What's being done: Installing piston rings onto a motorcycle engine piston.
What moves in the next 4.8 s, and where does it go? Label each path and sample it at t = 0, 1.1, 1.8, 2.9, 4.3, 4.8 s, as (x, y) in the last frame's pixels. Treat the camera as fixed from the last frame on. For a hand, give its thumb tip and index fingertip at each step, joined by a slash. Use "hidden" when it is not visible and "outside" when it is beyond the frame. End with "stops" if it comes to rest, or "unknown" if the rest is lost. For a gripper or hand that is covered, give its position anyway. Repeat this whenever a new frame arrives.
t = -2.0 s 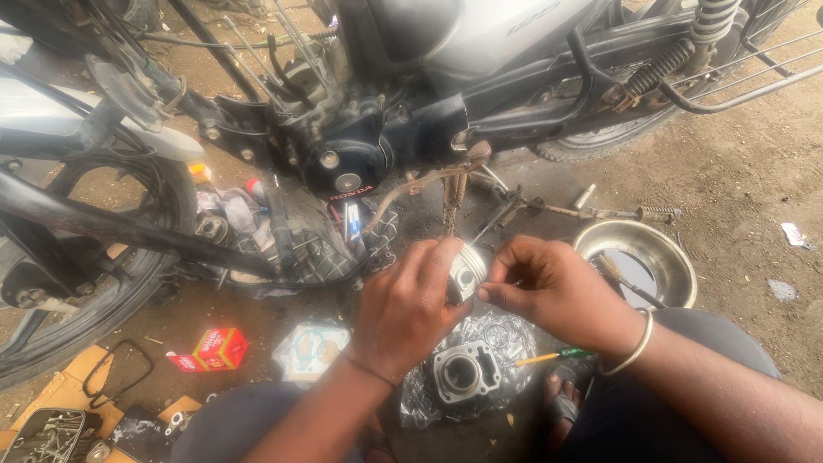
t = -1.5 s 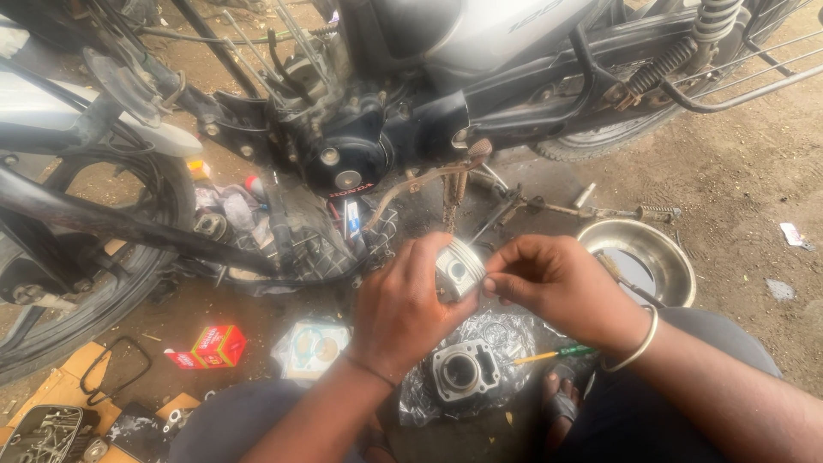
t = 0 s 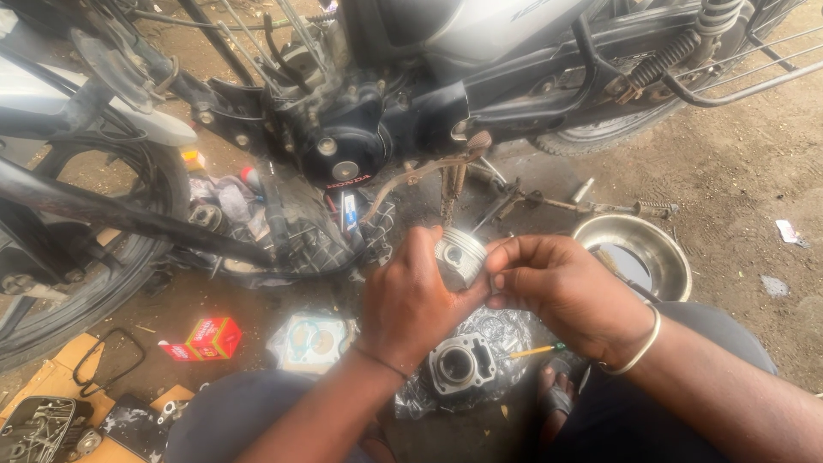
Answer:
left hand: (491, 272)/(437, 233) (490, 265)/(443, 227) (490, 260)/(446, 222) (490, 272)/(441, 212) (466, 293)/(443, 199) (465, 300)/(459, 209)
right hand: (500, 281)/(489, 273) (500, 273)/(493, 268) (501, 268)/(494, 264) (498, 271)/(506, 257) (488, 302)/(491, 274) (488, 307)/(488, 271)

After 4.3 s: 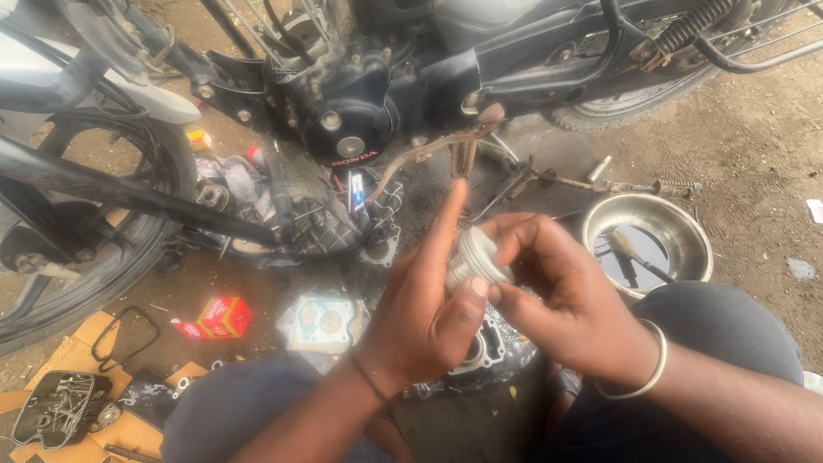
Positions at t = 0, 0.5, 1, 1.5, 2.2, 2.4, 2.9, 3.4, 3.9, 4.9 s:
silver grooved piston with rings: (477, 261) (480, 255) (471, 260) (476, 284) (479, 285) (481, 293) (481, 289) (481, 288) (485, 285) (490, 275)
left hand: (476, 284)/(453, 184) (476, 292)/(470, 195) (484, 286)/(454, 216) (491, 297)/(466, 242) (490, 315)/(468, 241) (492, 321)/(473, 247) (495, 312)/(472, 252) (497, 311)/(470, 245) (503, 313)/(477, 242) (515, 317)/(504, 248)
right hand: (500, 294)/(503, 264) (500, 300)/(501, 262) (499, 297)/(499, 262) (516, 299)/(518, 284) (512, 304)/(524, 283) (515, 310)/(530, 293) (513, 302)/(522, 284) (514, 303)/(532, 291) (527, 303)/(548, 290) (529, 286)/(544, 241)

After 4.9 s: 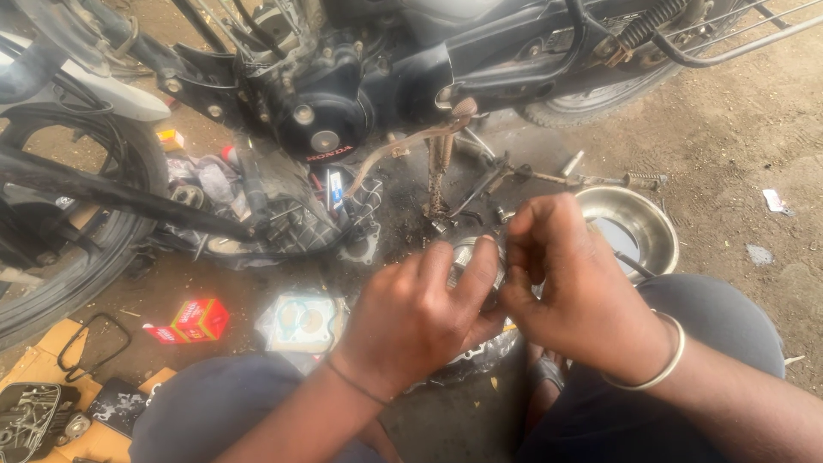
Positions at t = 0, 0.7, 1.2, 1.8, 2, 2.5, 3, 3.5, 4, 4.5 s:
silver grooved piston with rings: (473, 266) (472, 270) (472, 266) (470, 260) (462, 271) (461, 278) (450, 277) (452, 278) (457, 278) (477, 299)
left hand: (499, 307)/(486, 239) (504, 298)/(477, 237) (504, 296)/(480, 234) (494, 282)/(467, 226) (485, 294)/(470, 244) (484, 304)/(458, 240) (474, 303)/(450, 250) (477, 302)/(453, 252) (482, 305)/(456, 244) (477, 334)/(485, 264)
right hand: (512, 276)/(525, 231) (518, 285)/(514, 243) (519, 283)/(513, 233) (526, 273)/(524, 230) (514, 294)/(498, 263) (497, 302)/(488, 265) (492, 302)/(491, 278) (488, 296)/(490, 278) (509, 300)/(498, 268) (489, 356)/(497, 272)

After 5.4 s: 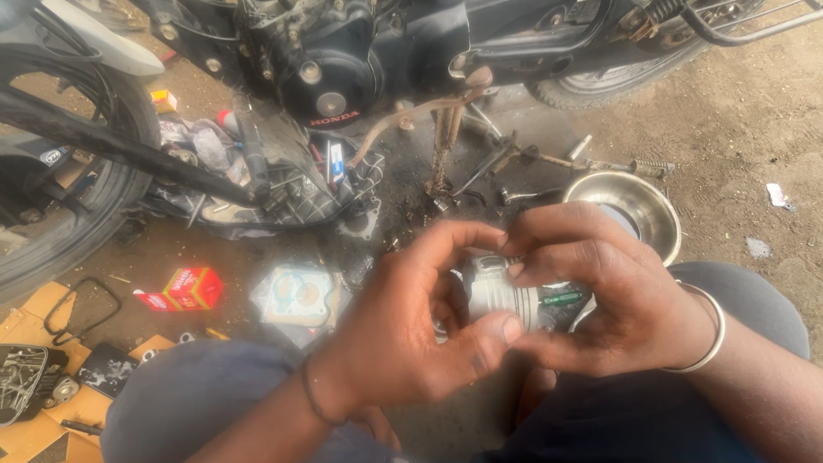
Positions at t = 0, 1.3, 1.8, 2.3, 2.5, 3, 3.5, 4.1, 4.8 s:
silver grooved piston with rings: (499, 292) (493, 266) (498, 270) (501, 274) (498, 271) (504, 273) (514, 275) stops
left hand: (505, 331)/(505, 245) (516, 310)/(479, 212) (522, 314)/(489, 221) (528, 326)/(496, 229) (519, 317)/(490, 223) (523, 321)/(493, 226) (530, 325)/(497, 226) stops
right hand: (511, 346)/(522, 273) (545, 294)/(531, 246) (550, 302)/(536, 243) (555, 287)/(544, 245) (559, 308)/(535, 241) (548, 314)/(526, 244) (526, 328)/(525, 233) stops

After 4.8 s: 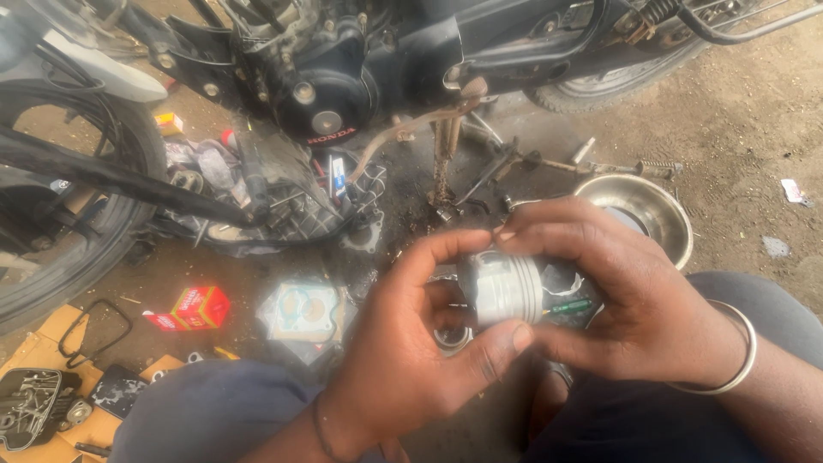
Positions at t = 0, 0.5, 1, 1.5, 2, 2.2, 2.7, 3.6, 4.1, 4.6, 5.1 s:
silver grooved piston with rings: (503, 288) (482, 279) (483, 285) (484, 278) (479, 280) (477, 280) (476, 280) (478, 280) (477, 280) (476, 278) (484, 272)
left hand: (519, 338)/(486, 239) (474, 319)/(480, 226) (474, 322)/(480, 222) (476, 321)/(490, 222) (464, 317)/(482, 223) (460, 318)/(486, 226) (462, 321)/(489, 224) (461, 313)/(491, 226) (461, 318)/(491, 226) (472, 314)/(495, 228) (491, 312)/(482, 220)
right hand: (522, 342)/(512, 245) (496, 326)/(503, 244) (502, 349)/(503, 253) (500, 331)/(509, 248) (504, 326)/(505, 240) (502, 325)/(506, 243) (502, 330)/(505, 243) (490, 336)/(506, 245) (492, 339)/(503, 243) (505, 337)/(505, 243) (512, 311)/(502, 225)

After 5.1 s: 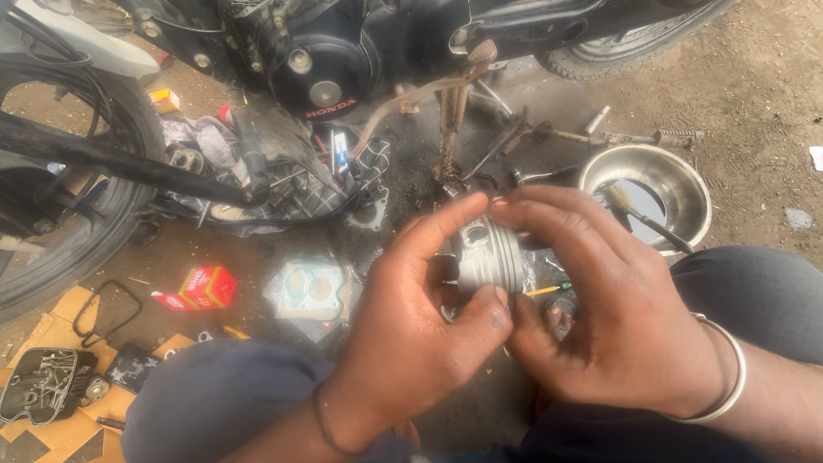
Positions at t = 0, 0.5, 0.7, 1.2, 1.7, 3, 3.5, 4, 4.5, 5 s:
silver grooved piston with rings: (487, 256) (485, 259) (479, 256) (476, 260) (486, 259) (465, 260) (463, 263) (474, 261) (482, 257) (467, 257)
left hand: (495, 298)/(485, 201) (476, 303)/(485, 202) (482, 298)/(488, 200) (478, 301)/(483, 203) (477, 303)/(492, 200) (464, 302)/(482, 194) (458, 304)/(482, 194) (458, 293)/(478, 196) (478, 292)/(472, 196) (465, 296)/(477, 193)
right hand: (518, 297)/(506, 206) (506, 300)/(505, 206) (495, 296)/(505, 204) (493, 306)/(495, 210) (507, 294)/(510, 207) (465, 307)/(487, 213) (470, 307)/(488, 211) (500, 299)/(494, 206) (504, 293)/(496, 201) (481, 294)/(488, 203)

